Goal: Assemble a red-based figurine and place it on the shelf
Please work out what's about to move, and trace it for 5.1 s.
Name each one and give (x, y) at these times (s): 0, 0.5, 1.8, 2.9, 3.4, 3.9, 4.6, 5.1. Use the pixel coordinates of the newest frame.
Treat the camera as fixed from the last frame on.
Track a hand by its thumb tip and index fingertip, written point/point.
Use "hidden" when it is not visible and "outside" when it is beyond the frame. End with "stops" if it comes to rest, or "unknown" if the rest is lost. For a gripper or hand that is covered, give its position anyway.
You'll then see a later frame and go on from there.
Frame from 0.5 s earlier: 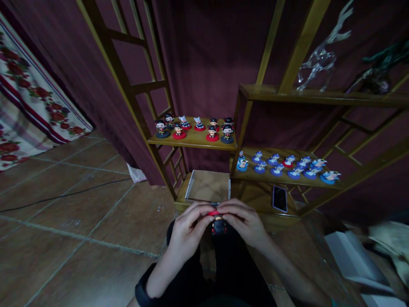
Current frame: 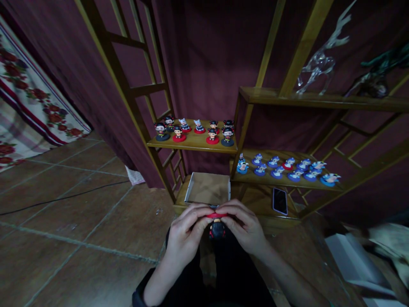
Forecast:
black-haired figurine on red base: (217, 226) (212, 205) (218, 203) (222, 212) (214, 209) stops
left hand: (210, 219)/(215, 215) (214, 210)/(211, 200) (214, 212)/(217, 203) (215, 218)/(222, 206) (216, 217)/(219, 208) (215, 213)/(215, 209) (212, 212)/(210, 207) (212, 210)/(209, 204)
right hand: (225, 220)/(216, 214) (218, 208)/(217, 201) (218, 208)/(218, 202) (222, 216)/(222, 205) (221, 215)/(219, 205) (219, 214)/(218, 205) stops

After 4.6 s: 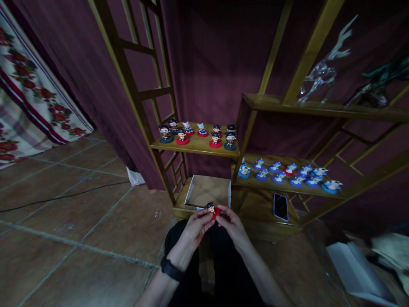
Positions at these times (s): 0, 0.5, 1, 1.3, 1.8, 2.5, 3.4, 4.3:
black-haired figurine on red base: (213, 211) (214, 210) (215, 208) (215, 208) (211, 208) (212, 208) (222, 209) (217, 204)
left hand: (213, 215)/(211, 211) (213, 214)/(210, 208) (216, 214)/(212, 203) (215, 214)/(212, 203) (212, 212)/(212, 209) (213, 212)/(214, 209) (218, 214)/(220, 199) (219, 207)/(218, 201)
right hand: (219, 217)/(218, 207) (218, 219)/(218, 207) (215, 217)/(215, 205) (214, 217)/(216, 205) (215, 216)/(215, 204) (215, 216)/(216, 204) (228, 215)/(223, 200) (222, 207)/(219, 197)

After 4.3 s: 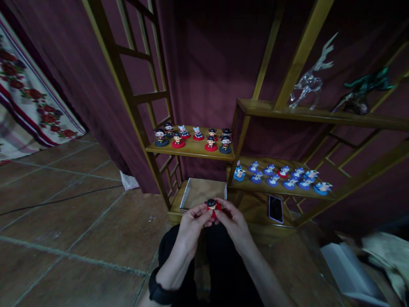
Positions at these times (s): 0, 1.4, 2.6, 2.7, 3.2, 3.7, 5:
black-haired figurine on red base: (213, 208) (219, 199) (217, 207) (213, 211) (197, 216) (192, 214) (194, 209)
left hand: (214, 210)/(214, 205) (213, 204)/(215, 193) (213, 213)/(215, 206) (210, 214)/(213, 209) (200, 216)/(198, 216) (193, 217)/(195, 212) unknown
right hand: (217, 211)/(215, 200) (218, 204)/(219, 193) (217, 213)/(218, 202) (215, 215)/(215, 206) (199, 218)/(200, 212) (194, 216)/(195, 210) (195, 211)/(195, 205)

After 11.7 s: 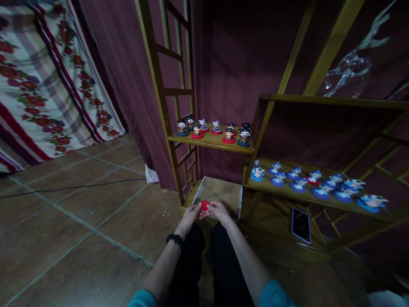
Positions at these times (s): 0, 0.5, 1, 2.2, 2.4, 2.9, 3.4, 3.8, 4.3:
black-haired figurine on red base: (204, 206) (205, 201) (206, 203) (206, 208) (207, 188) (206, 126) (209, 132) stops
right hand: (206, 204)/(208, 208) (208, 206)/(207, 203) (205, 207)/(206, 203) (205, 210)/(205, 203) (207, 193)/(205, 184) (205, 128)/(207, 125) (209, 135)/(207, 126) stops

